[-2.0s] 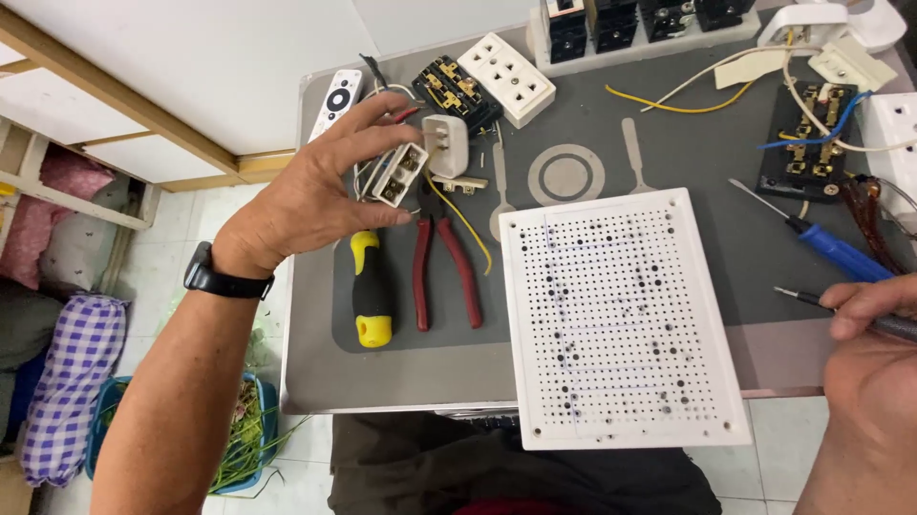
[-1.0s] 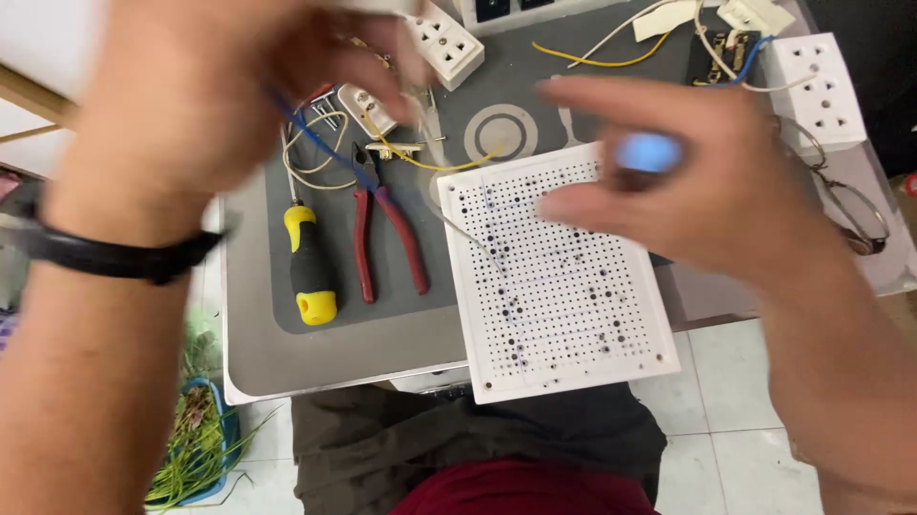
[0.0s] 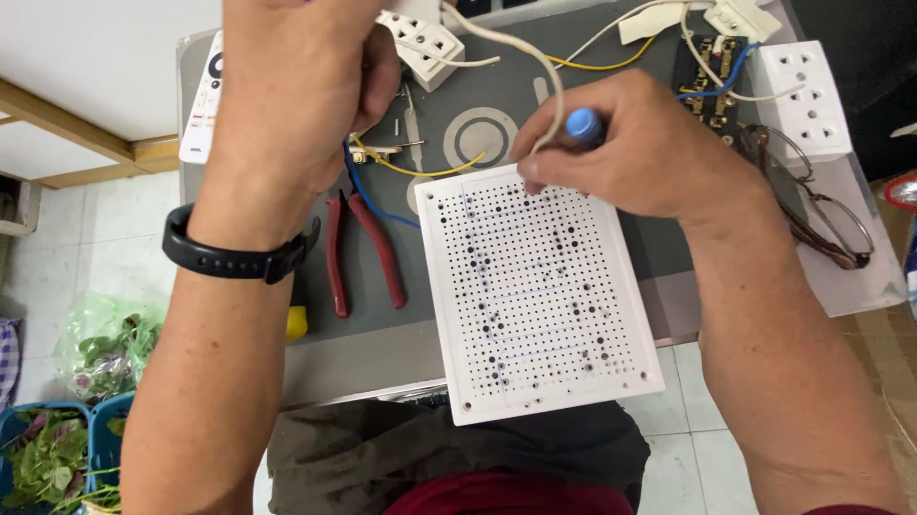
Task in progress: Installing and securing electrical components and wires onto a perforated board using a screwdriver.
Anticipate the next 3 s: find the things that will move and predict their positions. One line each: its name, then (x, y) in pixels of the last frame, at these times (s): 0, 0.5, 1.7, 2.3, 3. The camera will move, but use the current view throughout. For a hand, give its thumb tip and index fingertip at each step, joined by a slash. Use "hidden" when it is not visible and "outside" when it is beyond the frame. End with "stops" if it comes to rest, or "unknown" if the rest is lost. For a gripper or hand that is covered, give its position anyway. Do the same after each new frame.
white fuse holder with blue and white wires: (413, 9) (456, 21) (479, 22) (499, 24) (444, 77)
black precision screwdriver with blue cap: (582, 132) (554, 153) (557, 156) (557, 164) (577, 454)
left hand: outside/(342, 23) outside/(451, 22) outside/(419, 62) outside/(495, 29) (422, 30)/(448, 58)
right hand: (525, 168)/(519, 164) (500, 182)/(495, 180) (520, 183)/(516, 192) (519, 189)/(511, 178) (563, 370)/(545, 392)

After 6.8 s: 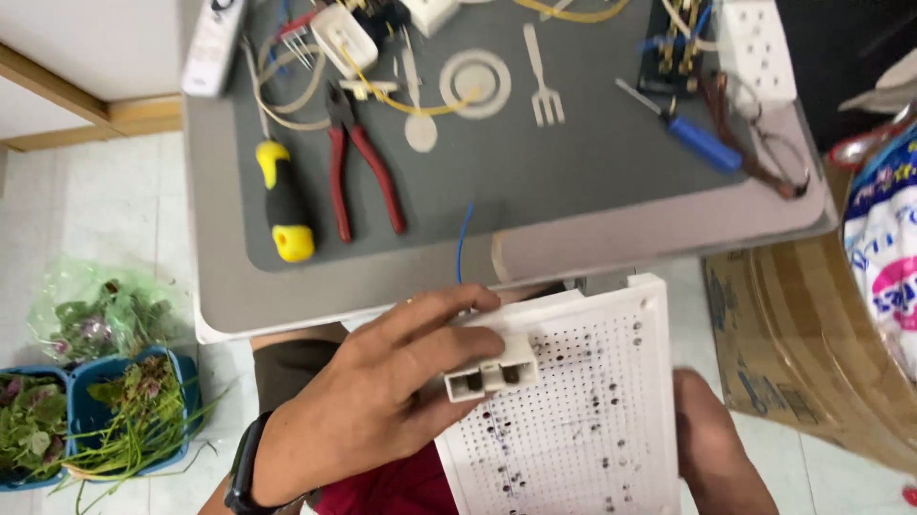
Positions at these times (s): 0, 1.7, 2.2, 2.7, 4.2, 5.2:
white fuse holder with blue and white wires: (491, 370) (493, 106) (493, 106) (493, 106) (493, 106) (507, 117)
black precision screwdriver with blue cap: hidden hidden (739, 228) (737, 186) (677, 185) (633, 185)
short dark metal screw: hidden hidden hidden (404, 117) hidden (382, 142)
left hand: (482, 395)/(498, 344) outside (268, 3)/(259, 12) (391, 56)/(389, 40) (480, 106)/(461, 50) (480, 116)/(494, 101)

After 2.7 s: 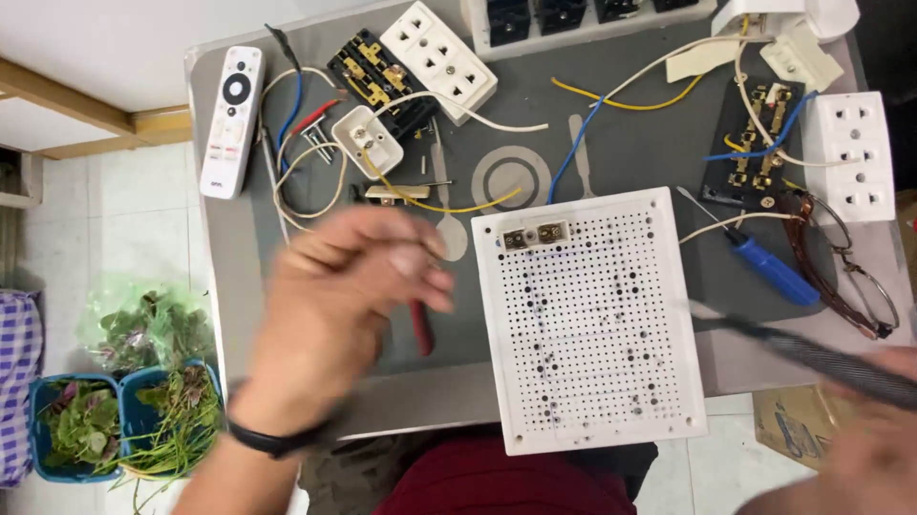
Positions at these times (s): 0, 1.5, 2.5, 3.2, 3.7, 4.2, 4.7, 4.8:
white fuse holder with blue and white wires: (534, 236) (534, 236) (550, 266) (533, 266) (539, 270) (530, 262) (525, 269) (524, 272)
black precision screwdriver with blue cap: (817, 358) (742, 334) (692, 346) (684, 339) (730, 386) (677, 364) (667, 361) (667, 361)
short dark metal screw: (434, 259) hidden (410, 258) stops
left hand: (423, 262)/(420, 243) (521, 266)/(501, 203) (521, 286)/(538, 267) (516, 281)/(519, 246) (513, 282)/(522, 245) (512, 280)/(512, 251) (497, 277)/(502, 251) (497, 279)/(501, 257)
right hand: (889, 410)/(852, 371) (782, 336)/(805, 314) (720, 340)/(731, 298) (719, 340)/(725, 296) (782, 390)/(801, 335) (719, 341)/(715, 294) (705, 342)/(722, 300) (703, 340)/(718, 298)

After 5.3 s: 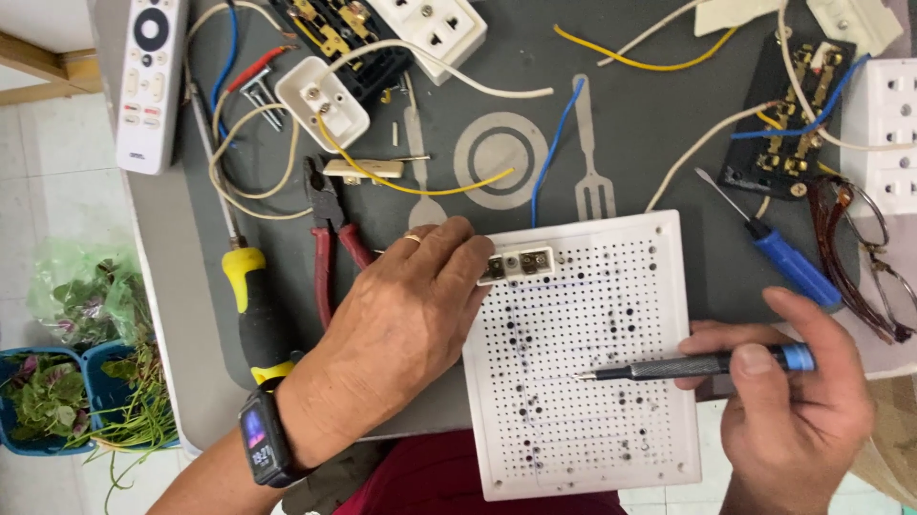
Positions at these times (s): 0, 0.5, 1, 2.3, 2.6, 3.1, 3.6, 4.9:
black precision screwdriver with blue cap: (699, 365) (715, 322) (720, 288) (712, 305) (707, 311) (705, 313) (721, 308) (701, 316)
small white square socket with yellow and white wires: (321, 103) (321, 103) (329, 119) (270, 237) stops
black switch base with brass contacts: (344, 40) (344, 40) (344, 40) (355, 41) (320, 72) (257, 130) hidden (239, 114)
small silver screw: hidden hidden hidden hidden hidden (334, 80) hidden (515, 263)
left hand: (482, 279)/(485, 252) (464, 271)/(464, 271) (371, 173)/(320, 73) (386, 104)/outside (331, 122)/outside (259, 177)/(276, 85) (326, 68)/(321, 86) (480, 257)/(488, 273)
right hand: (746, 347)/(774, 292) (773, 297)/(799, 239) (761, 295)/(812, 226) (765, 298)/(781, 249) (765, 309)/(777, 249) (765, 308)/(771, 249) (782, 309)/(781, 265) (728, 318)/(814, 270)

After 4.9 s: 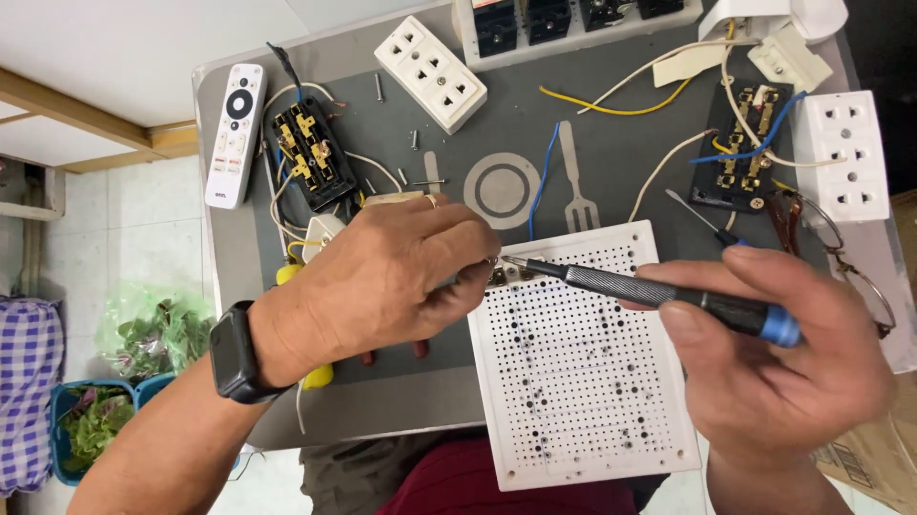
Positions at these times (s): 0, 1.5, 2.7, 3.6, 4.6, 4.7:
black precision screwdriver with blue cap: (656, 293) (640, 291) (525, 272) (557, 269) (553, 249) (548, 251)
left hand: (478, 251)/(483, 261) (502, 298)/(494, 235) (500, 292)/(494, 261) stops
right hand: (676, 293)/(737, 250) (636, 294)/(665, 243) (570, 301)/(547, 276) (553, 264)/(546, 227) (539, 235)/(531, 200) (539, 243)/(535, 207)

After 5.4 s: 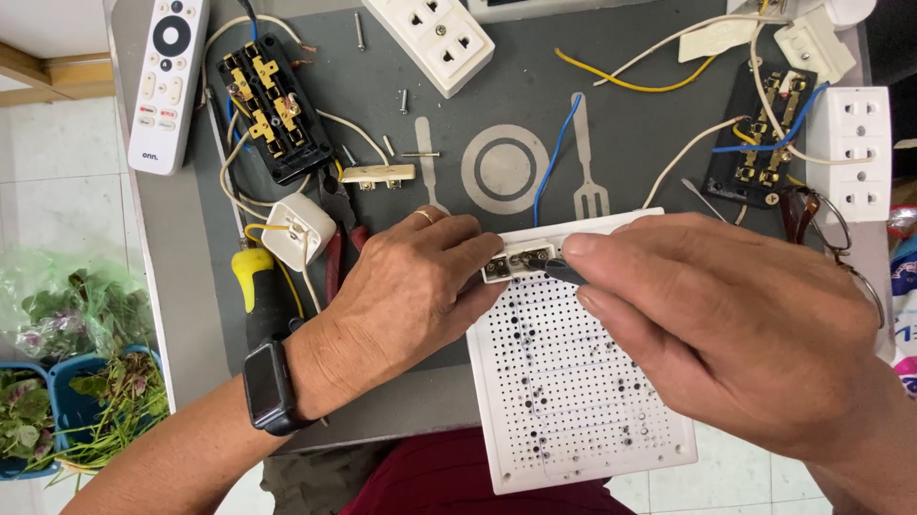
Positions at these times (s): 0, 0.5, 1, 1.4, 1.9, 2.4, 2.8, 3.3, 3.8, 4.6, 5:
white fuse holder with blue and white wires: (517, 263) (511, 266) (493, 270) (511, 261) (531, 251) (502, 268) (496, 267) (494, 264) (513, 255) (519, 268) (516, 261)
black precision screwdriver with blue cap: (562, 270) (525, 262) hidden hidden hidden (529, 270) (532, 268) (537, 265) (541, 262) (661, 201) (661, 201)
blue-handled screwdriver: (709, 207) (709, 207) (709, 207) (709, 207) (709, 207) (709, 207) (709, 207) (709, 207) (709, 207) (709, 207) (805, 284)
left hand: (504, 283)/(496, 249) (501, 282)/(496, 250) (504, 278)/(488, 257) (501, 278)/(491, 270) (480, 288)/(497, 257) (501, 281)/(497, 250) (495, 283)/(483, 256) (492, 284)/(479, 265) (499, 275)/(484, 254) (497, 289)/(505, 245) (498, 275)/(500, 240)
right hand: (586, 273)/(583, 254) (560, 290)/(553, 258) (567, 273)/(517, 254) (559, 276)/(516, 256) (551, 296)/(502, 280) (526, 301)/(609, 277) (513, 294)/(608, 291) (609, 258)/(589, 305) (553, 293)/(622, 291) (772, 274)/(799, 247) (804, 299)/(831, 271)

